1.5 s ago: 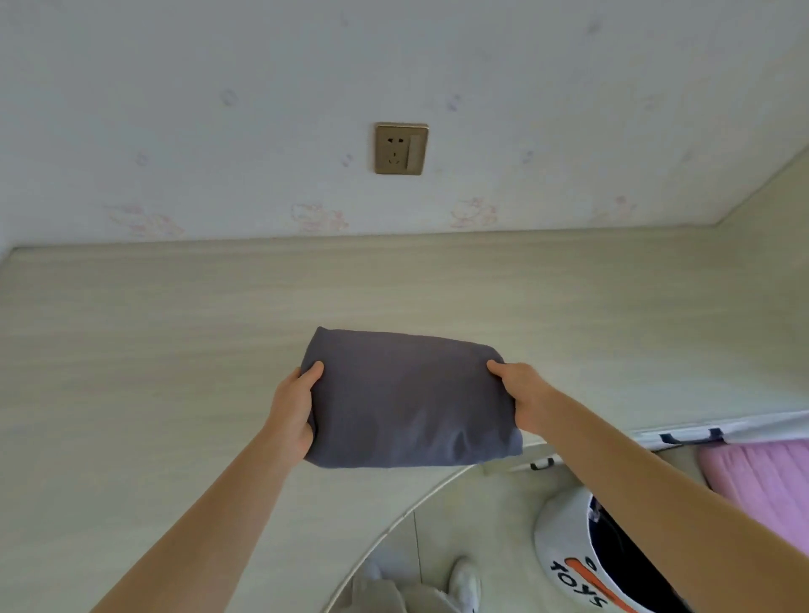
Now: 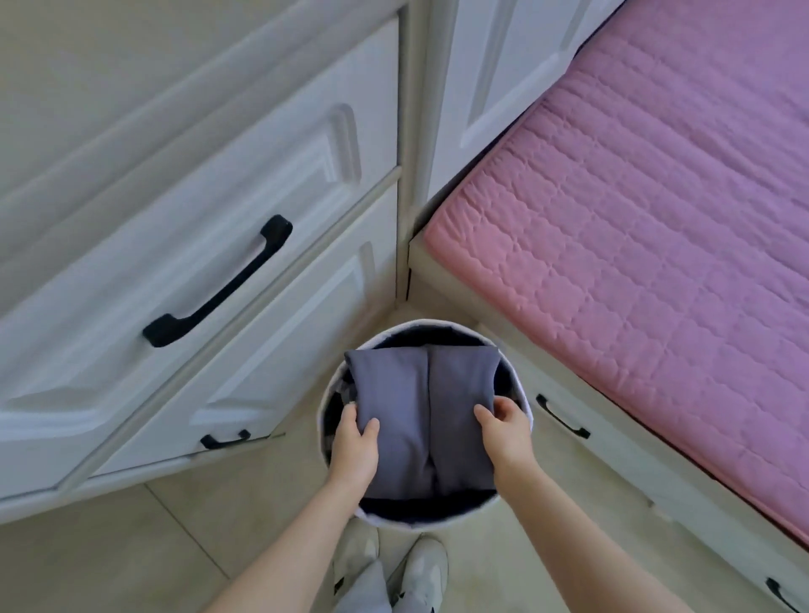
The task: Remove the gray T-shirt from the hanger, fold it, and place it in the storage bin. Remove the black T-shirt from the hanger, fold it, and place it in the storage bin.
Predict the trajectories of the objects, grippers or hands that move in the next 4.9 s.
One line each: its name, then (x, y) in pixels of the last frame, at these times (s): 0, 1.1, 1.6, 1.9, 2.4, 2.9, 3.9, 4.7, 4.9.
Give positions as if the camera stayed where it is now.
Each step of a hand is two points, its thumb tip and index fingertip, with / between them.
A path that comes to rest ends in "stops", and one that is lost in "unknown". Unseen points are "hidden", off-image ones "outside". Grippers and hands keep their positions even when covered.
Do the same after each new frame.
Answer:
left hand: (370, 417)/(365, 402) (388, 421)/(385, 401) (411, 390)/(433, 374) (644, 511)/(705, 482) unknown
right hand: (480, 406)/(475, 401) (464, 402)/(461, 388) (567, 417)/(553, 397) outside unknown

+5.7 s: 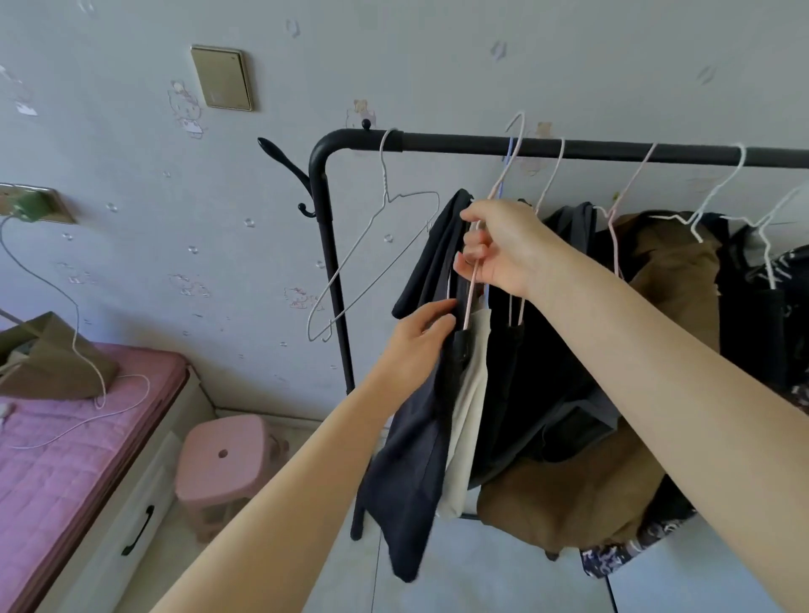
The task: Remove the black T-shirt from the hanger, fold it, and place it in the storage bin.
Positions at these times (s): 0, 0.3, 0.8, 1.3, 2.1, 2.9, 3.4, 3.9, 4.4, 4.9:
black T-shirt: (417, 423) (461, 438) (502, 442) (419, 444) (266, 433) (257, 407) (244, 377) (199, 422) (141, 528) outside
pale pink wire hanger: (479, 240) (543, 268) (631, 328) (568, 311) (480, 260) (460, 266) (450, 249) (450, 249) hidden hidden
left hand: (450, 316)/(457, 301) (485, 315)/(464, 283) (427, 295)/(420, 268) (358, 353)/(369, 367) (240, 310)/(252, 330) (196, 272)/(226, 276) (122, 206)/(142, 211) outside outside unknown
right hand: (460, 220)/(467, 217) (517, 231)/(497, 238) (625, 322)/(583, 329) (599, 314)/(582, 325) (475, 217)/(466, 207) (452, 242)/(458, 247) (300, 448)/(301, 400) (287, 355)/(279, 362) (71, 419)/(98, 420) outside

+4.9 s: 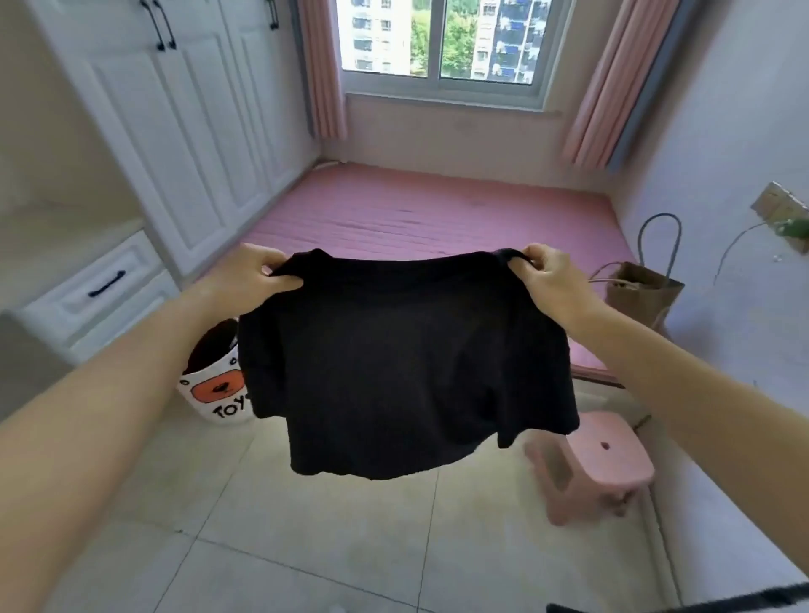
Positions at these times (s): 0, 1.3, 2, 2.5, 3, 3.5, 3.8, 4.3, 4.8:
black T-shirt: (398, 360) outside outside outside outside outside outside outside outside
left hand: (299, 281)/(300, 279) outside outside outside outside outside outside outside outside
right hand: (510, 257)/(512, 276) outside outside outside outside outside outside outside outside

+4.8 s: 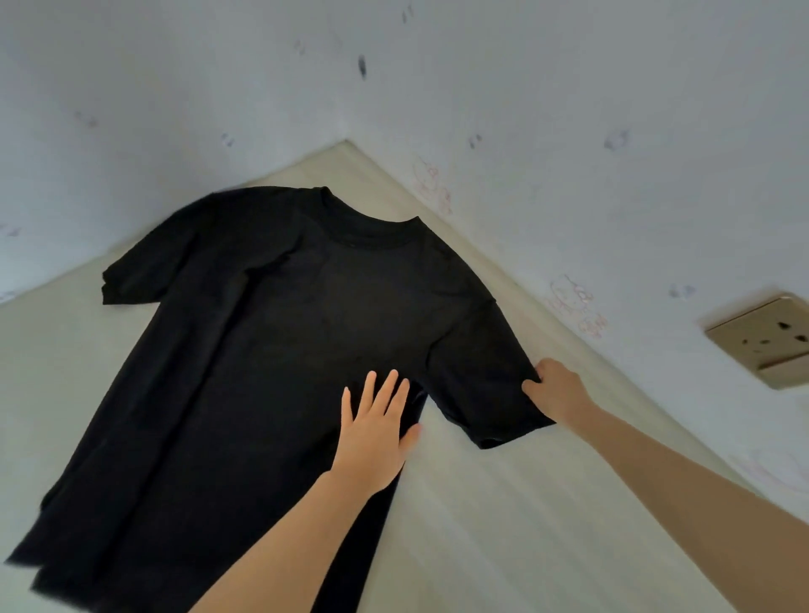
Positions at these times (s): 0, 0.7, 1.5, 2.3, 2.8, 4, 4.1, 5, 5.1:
black T-shirt: (272, 398) (250, 399) (267, 364) (243, 403) (246, 414) (206, 410) (205, 408) (245, 398) (255, 407)
left hand: (419, 418)/(402, 375) (431, 369)/(401, 348) (309, 343)/(314, 328) (327, 424)/(303, 414) (327, 555)/(317, 512) (153, 534)/(156, 501) (213, 505)/(219, 473) (261, 513)/(268, 454) (260, 527)/(274, 468)
right hand: (527, 380)/(536, 383) (445, 239)/(448, 240) (425, 261)/(422, 258) (383, 380)/(345, 379) (398, 407)/(372, 406) (294, 348)/(292, 323) (334, 330)/(324, 290) (421, 344)/(441, 356) (437, 371)/(458, 382)

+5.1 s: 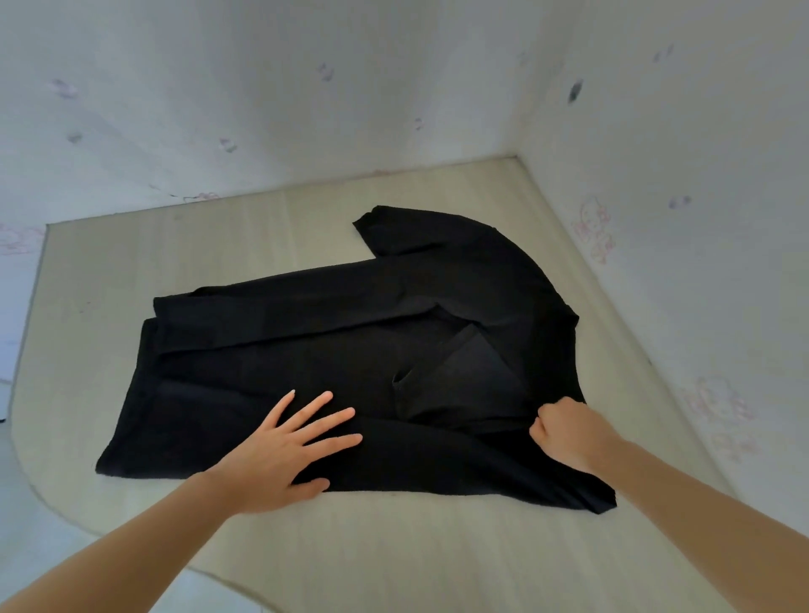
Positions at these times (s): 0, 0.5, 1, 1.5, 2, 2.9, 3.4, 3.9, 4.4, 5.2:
black T-shirt: (360, 373) (381, 394) (375, 380) (380, 380) (383, 408) (364, 418) (362, 414) (338, 404) (333, 406) (342, 406)
left hand: (328, 482)/(357, 434) (371, 365)/(383, 343) (409, 272)/(396, 271) (430, 276)/(412, 301) (399, 338)/(392, 329) (325, 346)/(339, 317) (234, 304)/(245, 285) (178, 329)/(206, 321) (214, 357)/(242, 339) (336, 361)/(334, 365)
right hand: (537, 416)/(558, 437) (572, 365)/(583, 386) (542, 266)/(553, 260) (548, 244)/(543, 260) (563, 373)/(594, 377) (483, 380)/(483, 358) (341, 366)/(341, 330) (333, 381)/(333, 365) (386, 367)/(383, 342) (491, 355)/(496, 376)

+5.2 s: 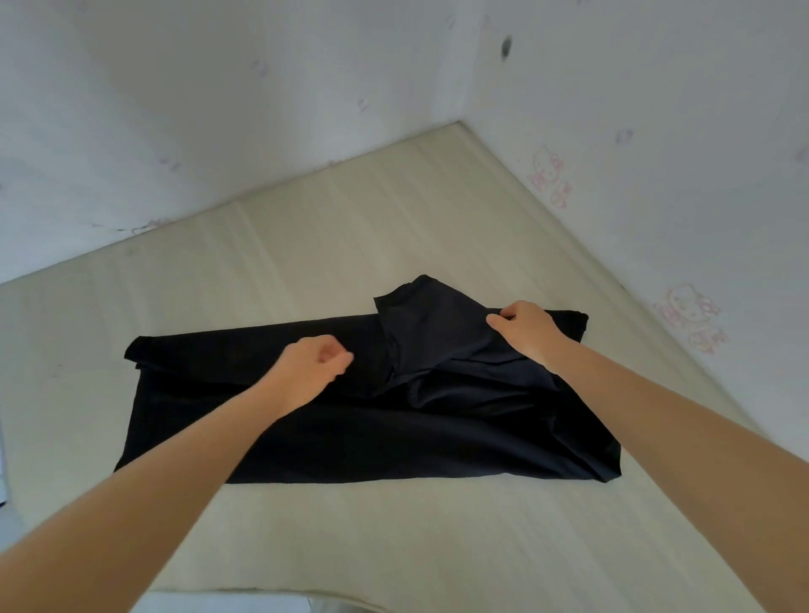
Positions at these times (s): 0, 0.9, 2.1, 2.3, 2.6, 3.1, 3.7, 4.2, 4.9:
black T-shirt: (367, 398) (377, 405) (478, 438) (478, 463) (481, 477) (492, 533) (491, 531) (487, 424) (487, 432)
left hand: (350, 356)/(349, 361) (403, 413)/(447, 377) (465, 446)/(469, 393) (434, 480)/(438, 415) (406, 544)/(386, 494) outside outside (420, 478)/(406, 487) (426, 554)/(404, 536)
right hand: (490, 315)/(500, 333) (513, 429)/(518, 410) (556, 375)/(562, 347) (551, 440)/(570, 415) (542, 562)/(546, 576) outside outside/(542, 612) (551, 502)/(548, 503) (553, 484)/(562, 479)

